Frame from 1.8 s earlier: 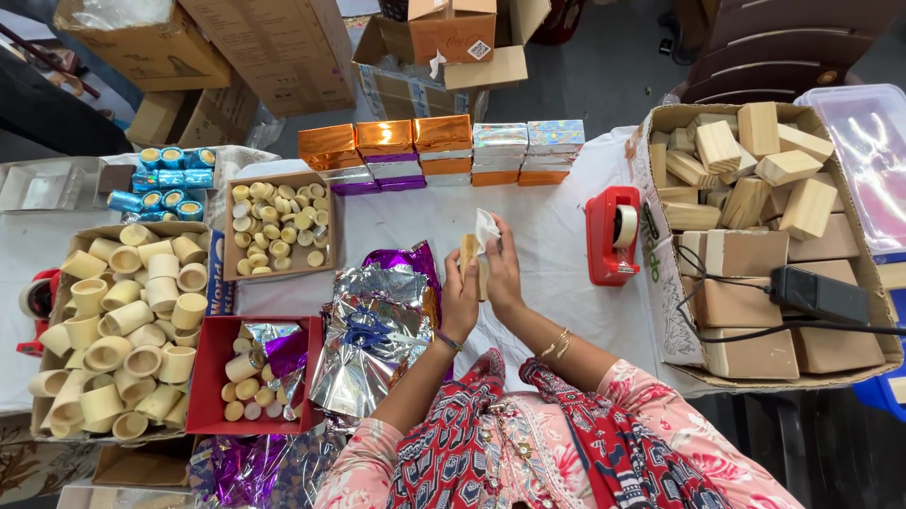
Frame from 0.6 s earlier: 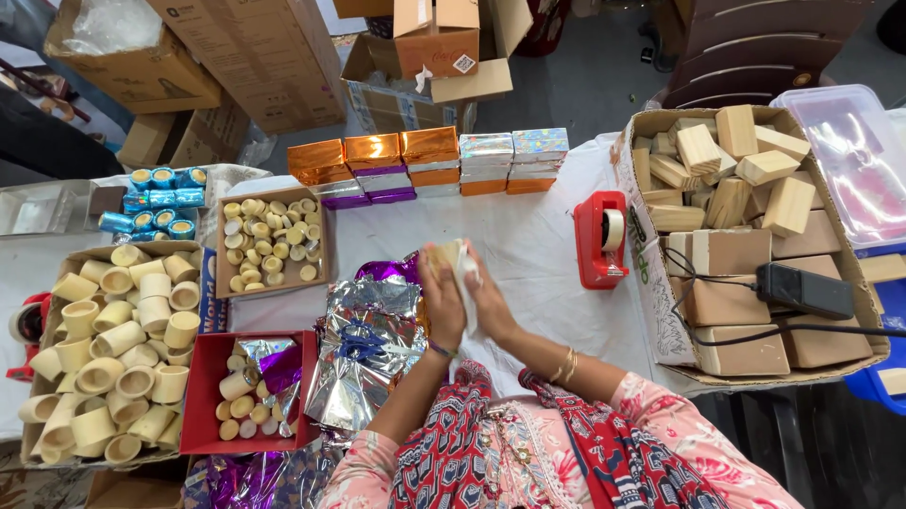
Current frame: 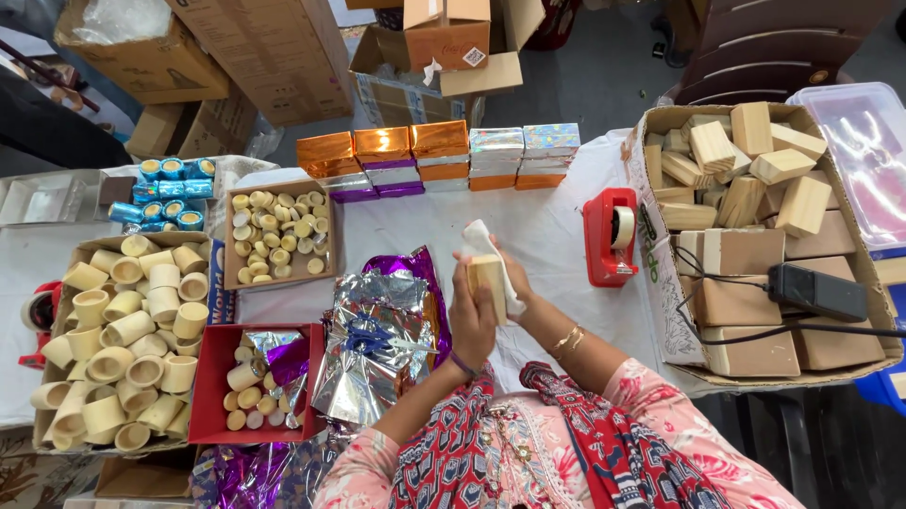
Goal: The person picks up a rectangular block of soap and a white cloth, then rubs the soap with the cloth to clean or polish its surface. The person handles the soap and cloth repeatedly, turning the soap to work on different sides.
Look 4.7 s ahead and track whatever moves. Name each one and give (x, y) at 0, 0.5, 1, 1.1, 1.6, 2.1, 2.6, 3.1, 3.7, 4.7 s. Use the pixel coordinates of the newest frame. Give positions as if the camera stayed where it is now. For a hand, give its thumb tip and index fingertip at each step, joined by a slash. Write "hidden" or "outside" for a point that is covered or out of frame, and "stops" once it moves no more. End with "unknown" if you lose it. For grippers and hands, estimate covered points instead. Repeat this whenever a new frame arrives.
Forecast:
beige rectangular soap block: (488, 286) (465, 273) (446, 261) (459, 271) (476, 294) (450, 264) (446, 263) (469, 278) (452, 257) (463, 281)
white cloth: (493, 262) (480, 271) (467, 290) (474, 280) (475, 271) (475, 298) (469, 294) (473, 256) (462, 267) (474, 272)
left hand: (474, 278)/(459, 253) (461, 275)/(447, 254) (448, 270)/(431, 249) (458, 275)/(444, 255) (462, 277)/(454, 258) (445, 265)/(438, 252) (428, 260)/(419, 248) (459, 262)/(464, 250) (448, 262)/(467, 251) (441, 268)/(460, 258)
right hand: (493, 244)/(461, 246) (491, 253)/(464, 248) (474, 274)/(471, 250) (479, 260)/(471, 241) (479, 254)/(459, 249) (474, 268)/(458, 273) (460, 287)/(455, 274) (468, 257)/(469, 220) (461, 274)/(449, 248) (467, 253)/(462, 224)

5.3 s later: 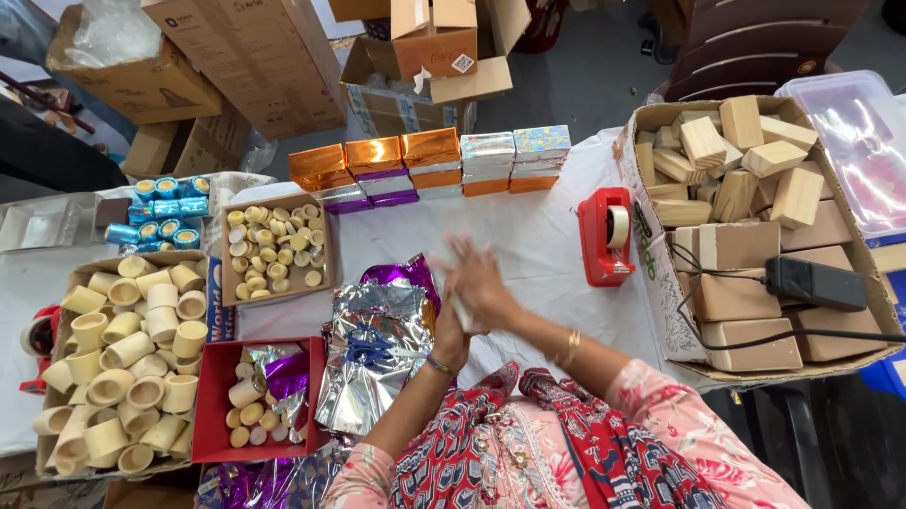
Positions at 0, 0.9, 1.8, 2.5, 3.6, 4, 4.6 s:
beige rectangular soap block: (462, 308) (453, 290) hidden (453, 308) (446, 312) (431, 288) (471, 311)
white cloth: hidden hidden hidden (468, 322) (441, 289) (452, 344) (483, 294)
left hand: (444, 285)/(458, 270) (437, 278)/(458, 268) (448, 292)/(467, 273) (443, 300)/(465, 286) (433, 287)/(449, 274) (432, 275)/(431, 258) (467, 290)/(455, 273)
right hand: (454, 284)/(437, 258) (456, 277)/(439, 254) (445, 310)/(431, 280) (470, 304)/(470, 270) (447, 293)/(453, 254) (442, 290)/(431, 261) (479, 264)/(471, 242)

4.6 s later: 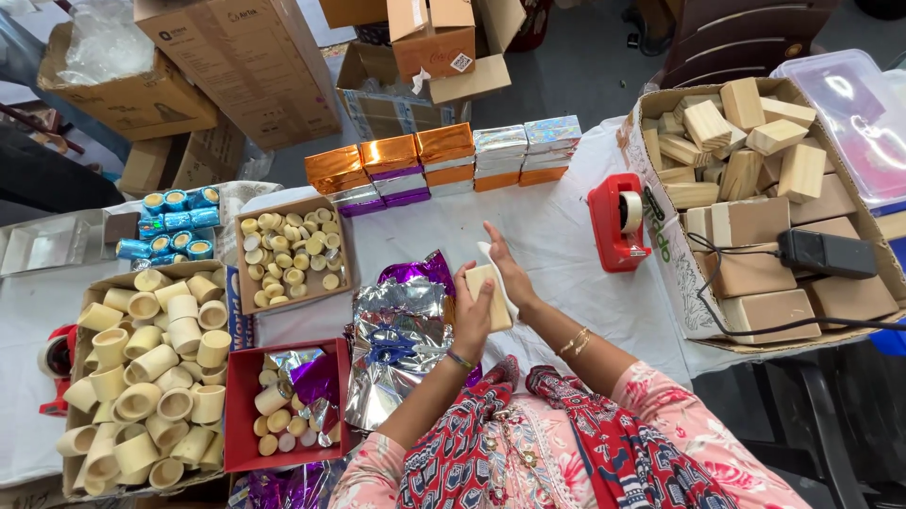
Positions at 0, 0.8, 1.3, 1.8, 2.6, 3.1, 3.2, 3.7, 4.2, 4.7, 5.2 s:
beige rectangular soap block: (487, 297) (484, 302) (461, 286) (497, 312) (488, 302) (452, 268) (460, 281) (493, 301) (471, 281) (455, 263) (494, 282)
white cloth: (498, 279) (501, 301) (486, 327) (502, 285) (492, 276) (477, 314) (480, 300) (493, 274) (490, 287) (478, 297) (520, 265)
left hand: (481, 276)/(468, 260) (488, 286)/(474, 272) (472, 286)/(460, 274) (489, 289)/(475, 276) (481, 281)/(466, 269) (461, 262)/(449, 253) (464, 266)/(449, 257) (483, 278)/(468, 266) (478, 270)/(464, 257) (461, 256)/(446, 245) (491, 284)/(471, 262)
right hand: (494, 248)/(483, 228) (499, 261)/(486, 244) (485, 274)/(474, 255) (497, 254)/(484, 236) (488, 248)/(474, 235) (481, 262)/(470, 247) (480, 259)/(467, 245) (487, 242)/(476, 230) (484, 248)/(473, 239) (483, 266)/(472, 255) (497, 228)/(493, 244)

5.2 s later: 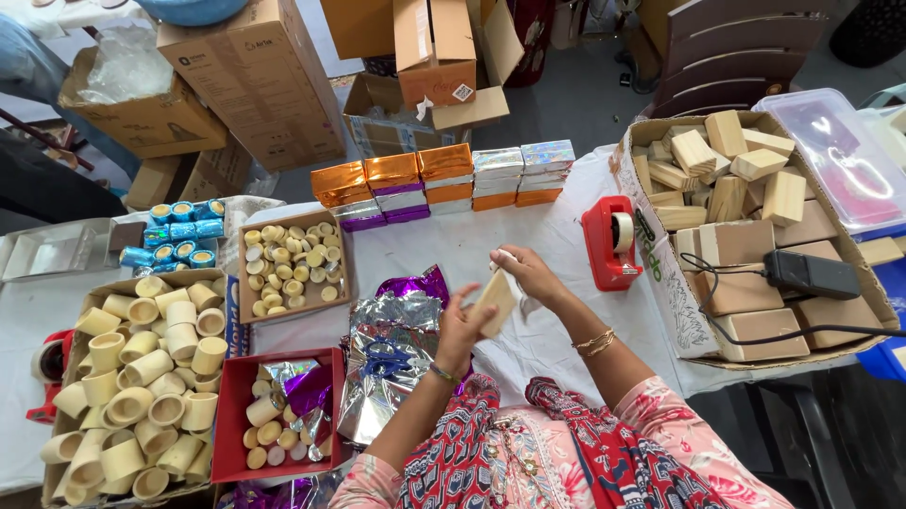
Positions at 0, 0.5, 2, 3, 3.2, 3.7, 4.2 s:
beige rectangular soap block: (493, 303) (486, 311) (483, 300) (464, 283) (488, 282) (490, 297) (492, 312)
white cloth: (518, 287) (494, 294) (496, 292) (490, 302) (510, 271) (512, 272) (504, 291)
left hand: (490, 305)/(471, 283) (477, 289)/(472, 274) (477, 282)/(474, 271) (453, 276)/(444, 267) (498, 292)/(471, 267) (491, 304)/(482, 297) (508, 317)/(494, 302)
right hand: (497, 250)/(492, 266) (490, 266)/(489, 237) (487, 260)/(487, 228) (493, 264)/(486, 273) (509, 240)/(504, 251) (479, 306)/(467, 275) (509, 305)/(498, 279)

